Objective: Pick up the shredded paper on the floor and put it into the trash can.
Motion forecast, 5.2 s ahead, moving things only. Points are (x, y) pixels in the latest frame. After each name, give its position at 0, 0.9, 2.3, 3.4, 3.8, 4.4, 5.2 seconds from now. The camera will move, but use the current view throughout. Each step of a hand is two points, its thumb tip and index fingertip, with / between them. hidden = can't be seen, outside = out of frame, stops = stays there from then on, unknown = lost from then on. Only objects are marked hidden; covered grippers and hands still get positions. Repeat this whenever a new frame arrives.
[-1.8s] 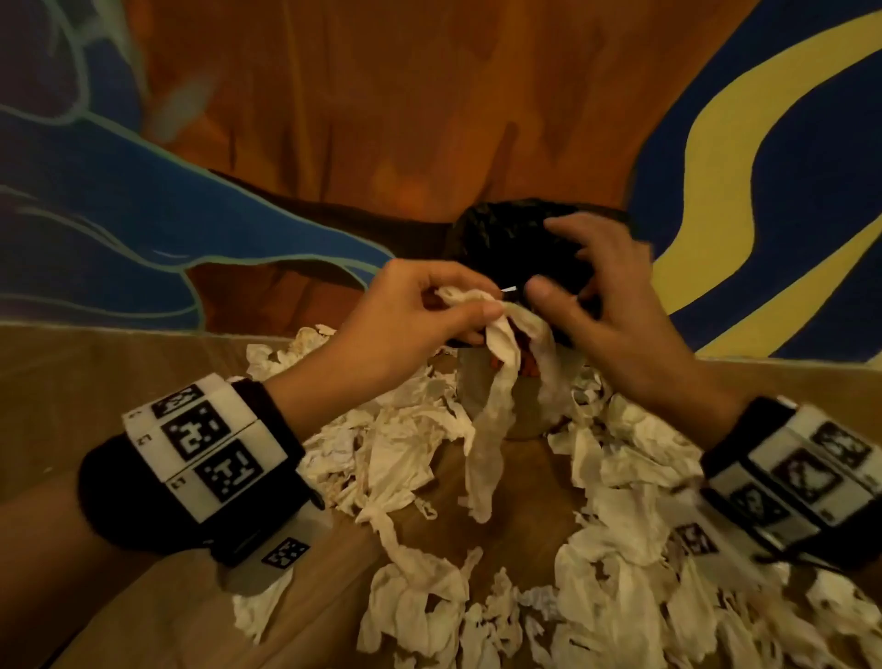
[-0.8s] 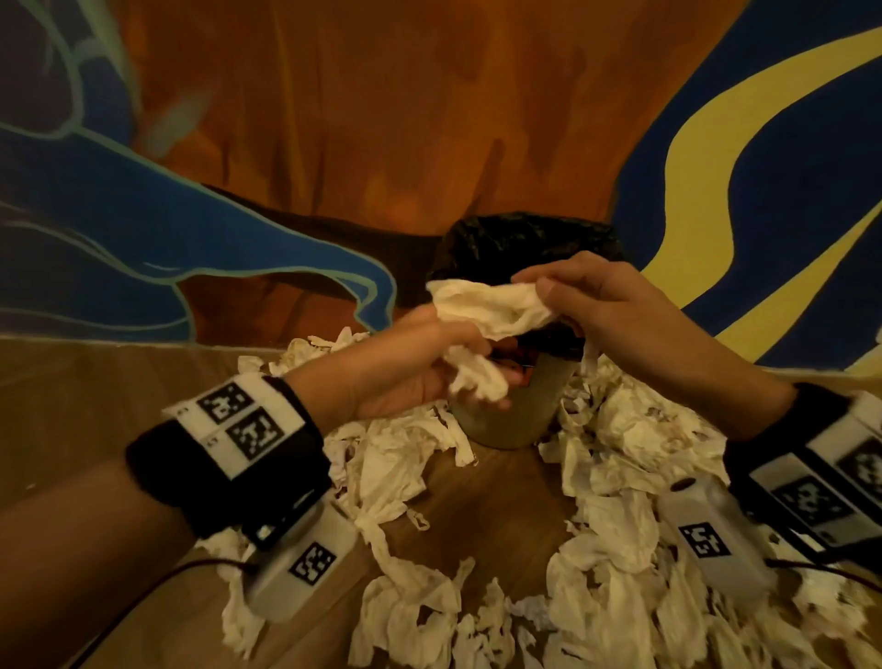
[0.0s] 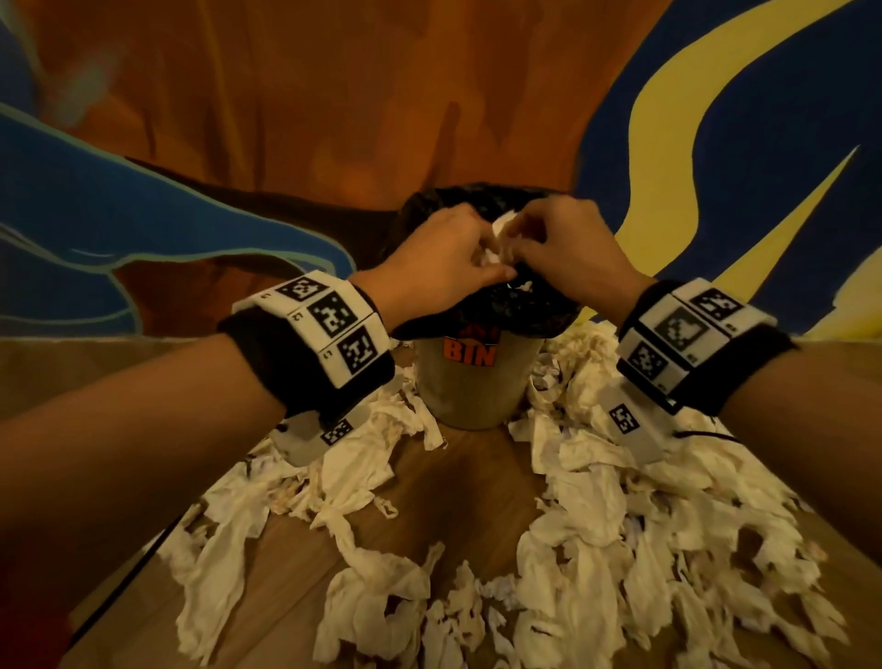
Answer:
looped crumpled paper piece: (375, 600) (375, 600) (335, 536) (517, 247) hidden hidden hidden
ragged paper shred: (455, 617) (455, 617) (454, 373) hidden hidden hidden hidden
thin curved paper strip: hidden hidden (382, 621) (382, 621) (382, 621) (395, 578) (440, 203)
left hand: (517, 260)/(496, 258) (368, 589)/(391, 520) (377, 525)/(370, 501) (497, 234)/(499, 216) (417, 525)/(424, 508) (370, 610)/(373, 615) (449, 243)/(449, 232)
right hand: (524, 237)/(511, 232) (423, 535)/(397, 512) (475, 338)/(460, 326) (561, 344)/(534, 339) (473, 605)/(448, 574) (455, 621)/(440, 598) (507, 247)/(505, 240)

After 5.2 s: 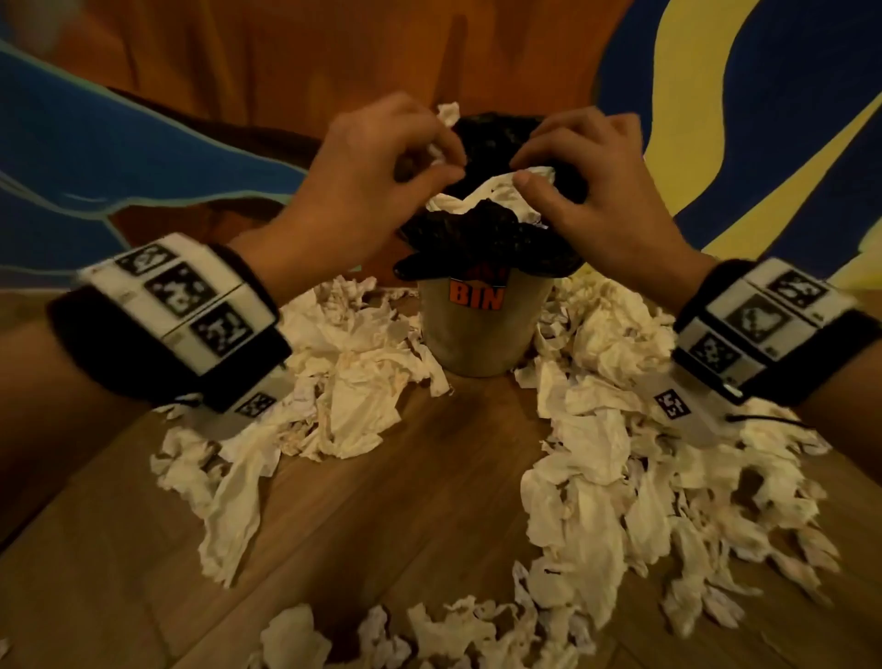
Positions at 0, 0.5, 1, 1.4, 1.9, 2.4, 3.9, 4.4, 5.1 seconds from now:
large torn paper piece: (294, 639) (294, 639) outside outside (313, 530) (359, 432) (452, 145) (510, 139) (499, 193)
twisted paper shred: (452, 630) (452, 630) (419, 629) (393, 628) (413, 489) (517, 140) hidden hidden hidden
left hand: (456, 167)/(456, 156) (468, 290)/(479, 247) outside/(325, 603) (273, 619)/(297, 608) (298, 495)/(316, 480) (382, 405)/(369, 402) (437, 158)/(451, 148) (484, 188)/(505, 110) (434, 260)/(478, 185)
right hand: (519, 173)/(516, 168) (465, 495)/(451, 463) outside/(330, 642) (383, 632)/(349, 605) (418, 496)/(388, 468) (495, 125)/(504, 96) (506, 177)/(475, 146) (504, 137)/(496, 127) (509, 174)/(505, 183)

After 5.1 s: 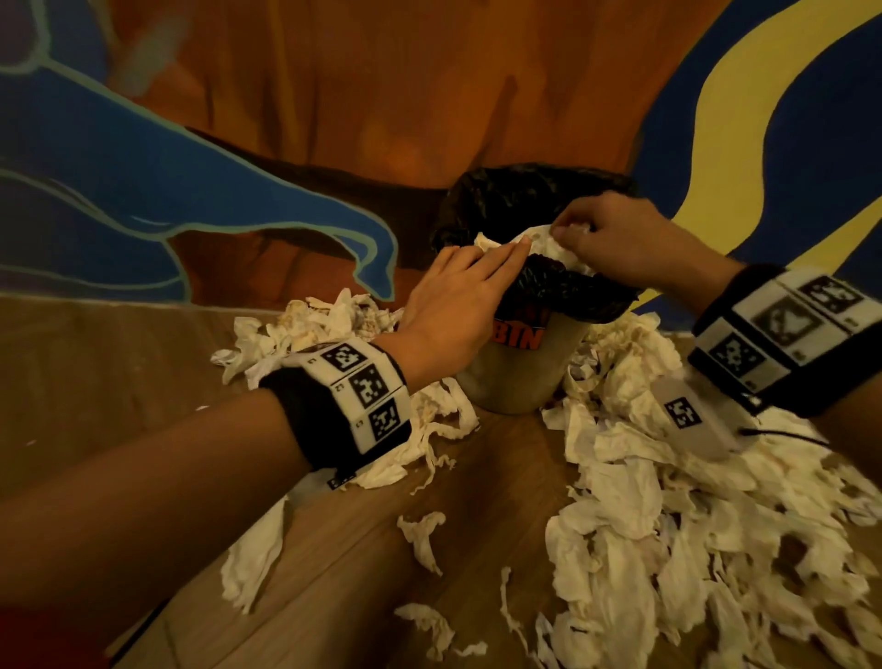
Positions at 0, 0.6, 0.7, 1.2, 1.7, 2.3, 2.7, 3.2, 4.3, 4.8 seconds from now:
large torn paper piece: (549, 246) (529, 245) (529, 245) hidden hidden hidden hidden hidden hidden hidden
small pointed paper scrap: (422, 538) (422, 538) (422, 538) (397, 555) (442, 614) hidden hidden hidden hidden hidden
tiny crumpled paper scrap: hidden hidden hidden outside outside outside outside (399, 292) hidden hidden
crumpled printed paper wad: outside outside outside outside outside outside (485, 667) (537, 136) hidden hidden
thin paper sliver: (509, 603) (509, 603) (509, 603) (509, 603) (509, 603) (509, 603) (509, 603) (509, 603) (509, 603) (500, 647)
left hand: (475, 300)/(522, 233) (497, 306)/(507, 238) (460, 359)/(467, 289) outside outside outside/(486, 662) outside/(464, 664) (436, 334)/(451, 293) (460, 659)/(525, 596) (480, 639)/(489, 638)
right hand: (552, 223)/(546, 231) (573, 222)/(566, 211) (530, 259)/(518, 227) (387, 623)/(374, 569) (457, 624)/(438, 621) outside (487, 661)/(450, 643) (547, 150)/(522, 110) outside/(512, 630) outside

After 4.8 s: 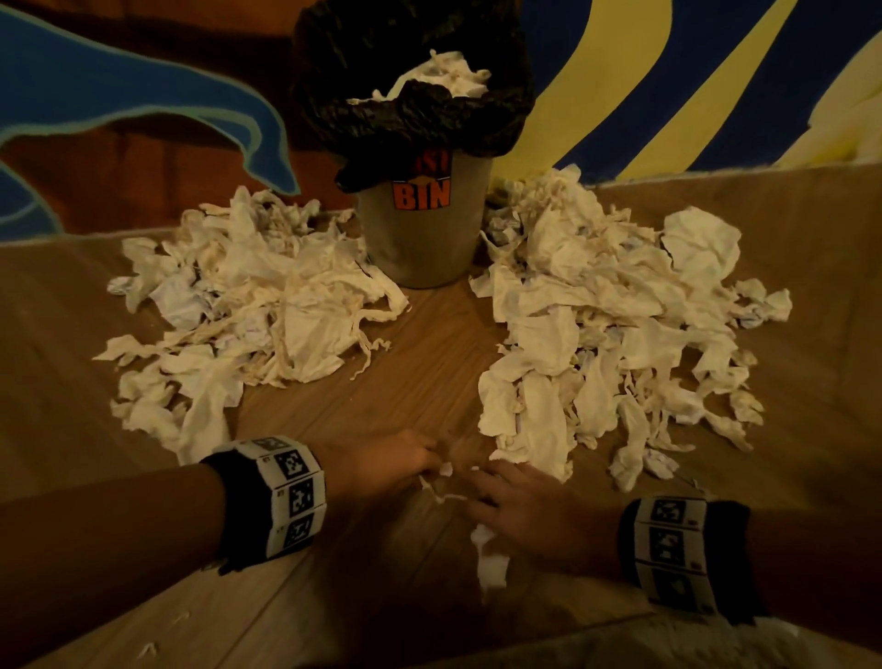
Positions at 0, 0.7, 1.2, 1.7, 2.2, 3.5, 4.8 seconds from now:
thin paper sliver: (441, 480) (332, 282) outside hidden hidden hidden hidden
long crumpled paper strip: (489, 555) (439, 237) outside outside (432, 56) hidden hidden
flat torn paper piece: (498, 400) (498, 400) (498, 400) (498, 400) (498, 400) (477, 403) outside
narrow ragged paper shred: hidden (511, 470) hidden hidden hidden (509, 494) (390, 45)
left hand: (427, 480)/(437, 478) (333, 296)/(336, 290) outside outside (403, 53)/(406, 99) (450, 432)/(465, 423) (368, 16)/outside
right hand: (499, 557)/(473, 513) (421, 208)/(414, 208) outside outside (450, 98)/(468, 96) (523, 473)/(491, 461) (416, 68)/(429, 80)

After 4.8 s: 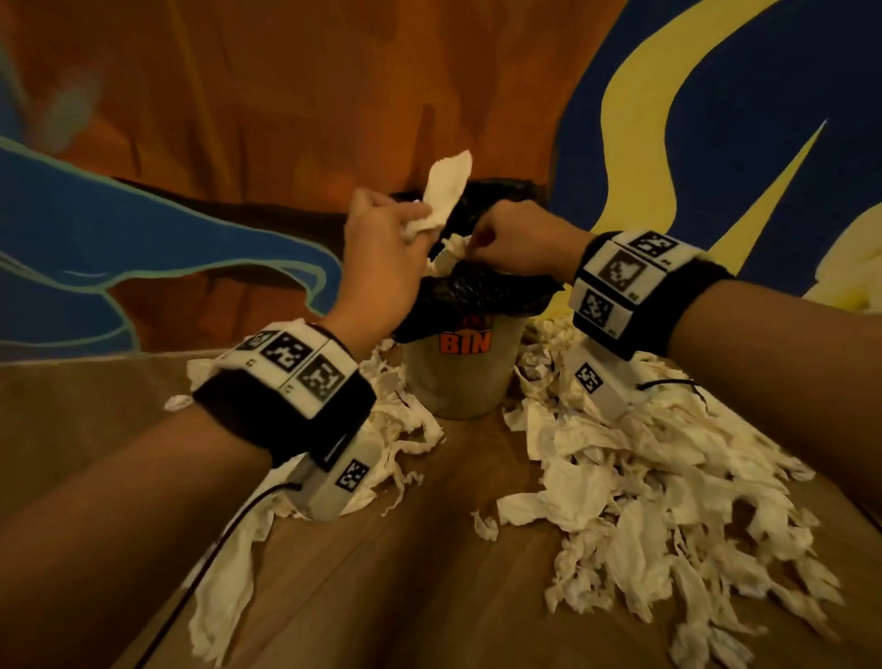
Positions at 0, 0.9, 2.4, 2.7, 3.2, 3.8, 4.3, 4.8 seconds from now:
flat torn paper piece: (442, 192) (450, 234) hidden hidden hidden hidden hidden hidden
tiny paper scrap: (484, 526) (488, 528) (444, 253) hidden hidden hidden hidden hidden
small torn paper shred: (576, 582) (575, 596) (528, 246) hidden hidden hidden hidden hidden
broad torn paper piece: (558, 499) (558, 499) (558, 499) (558, 499) (556, 505) (467, 524) (436, 514) (474, 165)
small crumpled paper shred: hidden hidden hidden hidden (589, 553) (538, 444) (452, 230) hidden
left hand: (435, 221)/(422, 198) (493, 556)/(496, 497) (469, 254)/(451, 235) (517, 406)/(529, 356) (536, 544)/(558, 513) (459, 548)/(470, 529) (412, 532)/(433, 523) (466, 218)/(470, 195)
right hand: (468, 249)/(477, 255) (585, 620)/(540, 572) (523, 258)/(521, 234) (585, 440)/(588, 421) (582, 578)/(582, 516) (541, 444)/(528, 438) (464, 227)/(446, 198) (582, 253)/(569, 242)

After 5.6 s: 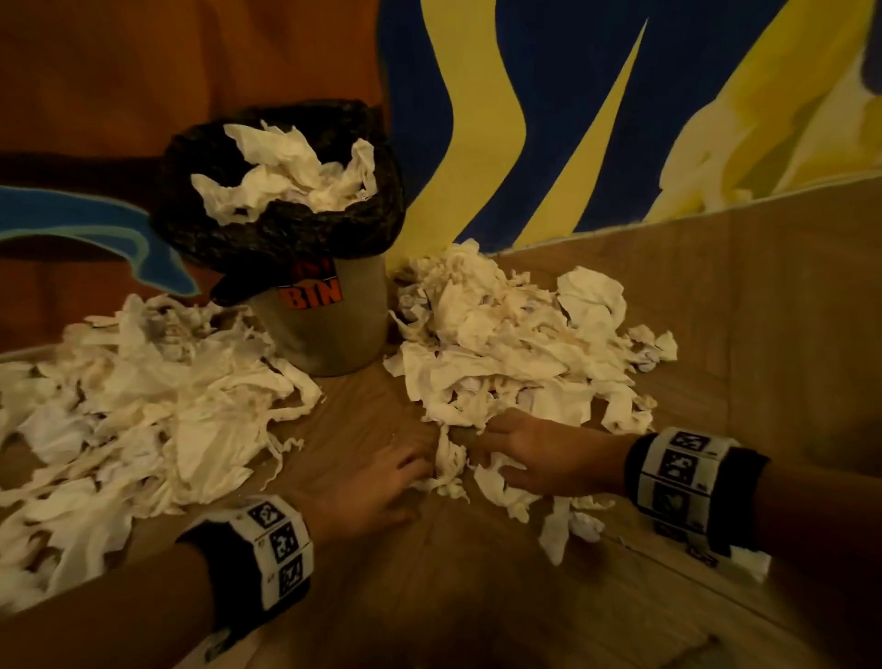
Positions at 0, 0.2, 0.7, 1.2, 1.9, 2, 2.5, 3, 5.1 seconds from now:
narrow twisted paper strip: (438, 484) (419, 507) (340, 404) (220, 105) hidden hidden hidden hidden hidden
crumpled paper scrap: (449, 455) (453, 469) (423, 415) (304, 22) hidden hidden hidden hidden hidden
wide trailing paper strip: (507, 490) (507, 490) (507, 490) (507, 490) (507, 490) (507, 490) (505, 453) (473, 321) hidden
rounded paper scrap: hidden hidden hidden hidden hidden hidden (443, 427) (413, 465) hidden
left hand: (421, 507)/(441, 469) (394, 499)/(420, 484) (339, 362)/(362, 374) (199, 76)/(206, 62) (413, 343)/(422, 317) (430, 403)/(445, 376) (435, 450)/(450, 431) (391, 456)/(390, 450) (210, 194)/(179, 144)
right hand: (497, 469)/(464, 447) (458, 484)/(436, 443) (399, 421)/(392, 420) (261, 23)/(274, 25) (431, 286)/(435, 288) (464, 361)/(460, 357) (521, 506)/(483, 477) (478, 306)/(474, 316) unknown

